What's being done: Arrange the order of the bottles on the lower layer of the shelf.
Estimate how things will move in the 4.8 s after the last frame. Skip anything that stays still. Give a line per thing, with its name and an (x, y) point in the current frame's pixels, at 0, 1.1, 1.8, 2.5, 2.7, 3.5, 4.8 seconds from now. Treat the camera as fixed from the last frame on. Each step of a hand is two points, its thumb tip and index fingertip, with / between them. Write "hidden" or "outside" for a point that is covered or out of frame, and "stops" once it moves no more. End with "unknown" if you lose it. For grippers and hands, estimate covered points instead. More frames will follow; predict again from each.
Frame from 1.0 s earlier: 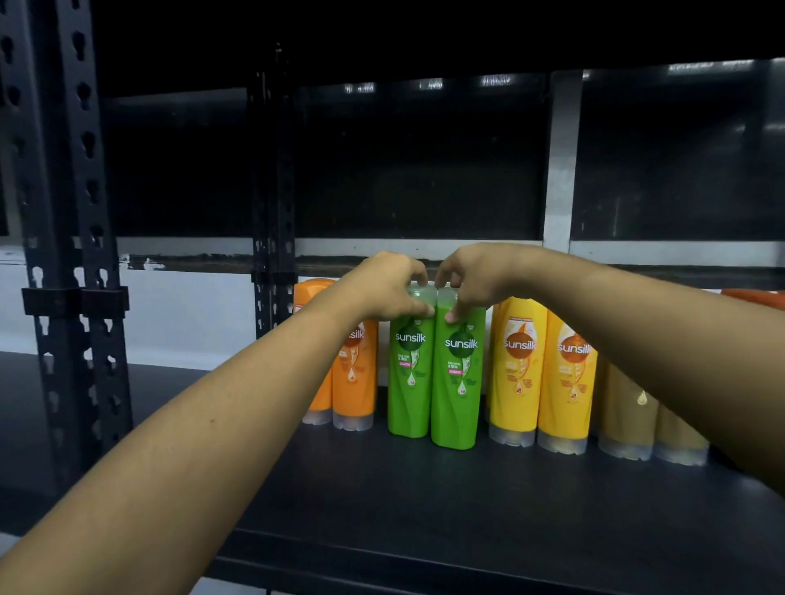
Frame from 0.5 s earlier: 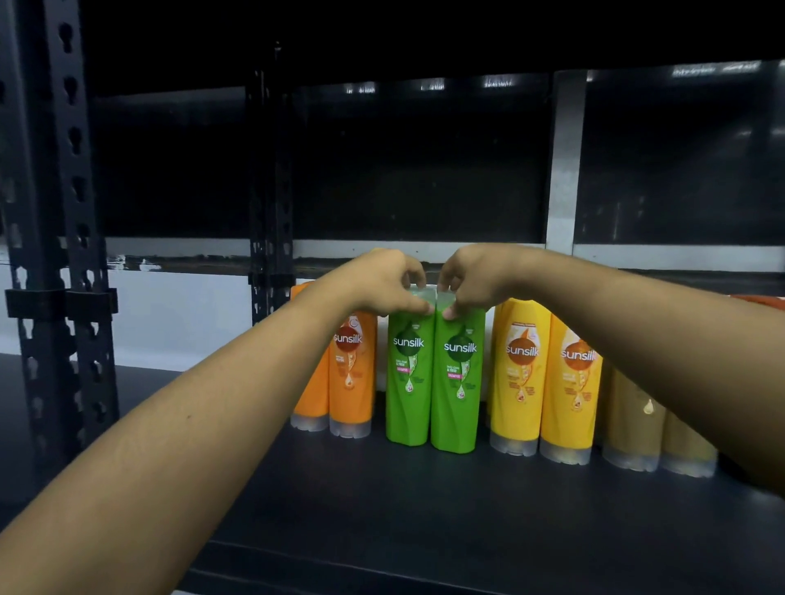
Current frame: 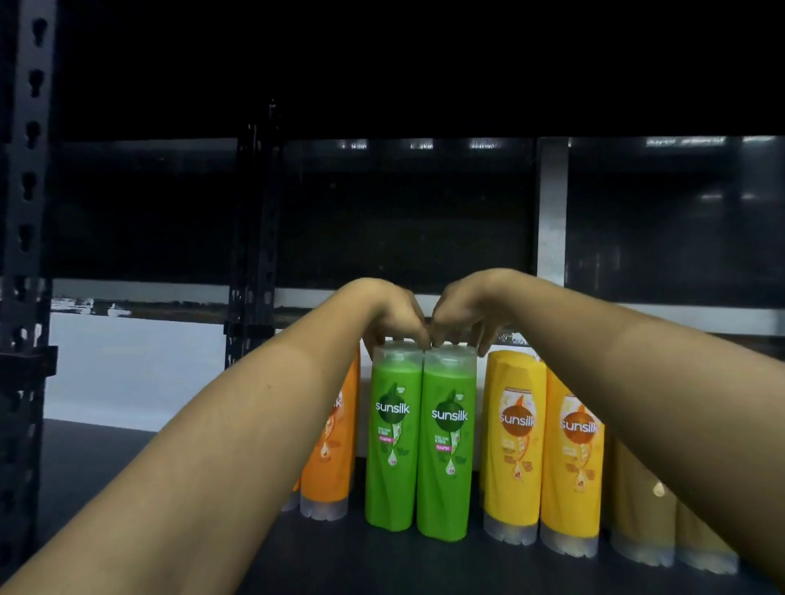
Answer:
yellow Sunsilk bottle: (514, 447) (514, 447) (521, 447) (544, 453) stops
yellow Sunsilk bottle: (573, 458) (573, 458) (572, 452) (571, 441) stops
brown Sunsilk bottle: (645, 497) (645, 497) (645, 497) (661, 464) (654, 463) (650, 457) (650, 457)
brown Sunsilk bottle: (705, 537) (705, 537) (705, 537) (733, 472) (726, 470) (746, 477) (746, 477)
left hand: (423, 351)/(420, 347) (534, 360)/(523, 340) (549, 384)/(534, 358) (688, 391)/(662, 345) (707, 408)/(679, 364) (659, 347)/(647, 336) (707, 337)/(694, 336)
right hand: (435, 347)/(446, 336) (567, 377)/(544, 339) (564, 383)/(549, 341) (745, 403)/(720, 363) (736, 409)/(707, 371) (715, 350)/(701, 330) (782, 334)/(750, 331)

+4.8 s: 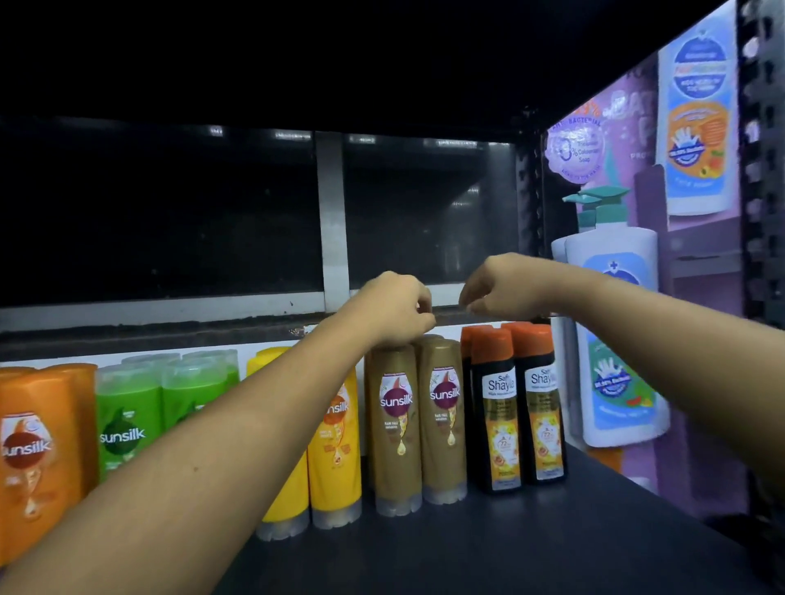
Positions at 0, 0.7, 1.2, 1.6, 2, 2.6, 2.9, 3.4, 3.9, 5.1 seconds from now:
yellow Sunsilk bottle: (286, 478) (286, 478) (286, 478) (286, 478) (286, 478) (286, 478) (286, 478) (286, 478) (286, 478) (276, 444)
black Safi Shayla bottle with orange cap: (541, 404) (565, 404) (564, 405) (553, 402) (547, 403) (540, 402) stops
left hand: (431, 313)/(428, 312) (522, 374)/(510, 329) (539, 361)/(523, 319) (537, 446)/(493, 401) (511, 462)/(477, 431) (508, 471)/(494, 478) (499, 541)/(475, 500) outside/(319, 566) outside/(276, 585) (291, 508)/(257, 517)
right hand: (471, 304)/(459, 304) (537, 378)/(530, 321) (546, 400)/(565, 333) (548, 454)/(556, 411) (550, 459)/(556, 421) (548, 458)/(564, 432) (529, 464)/(535, 455) outside/(367, 552) outside/(342, 556) (328, 507)/(357, 464)

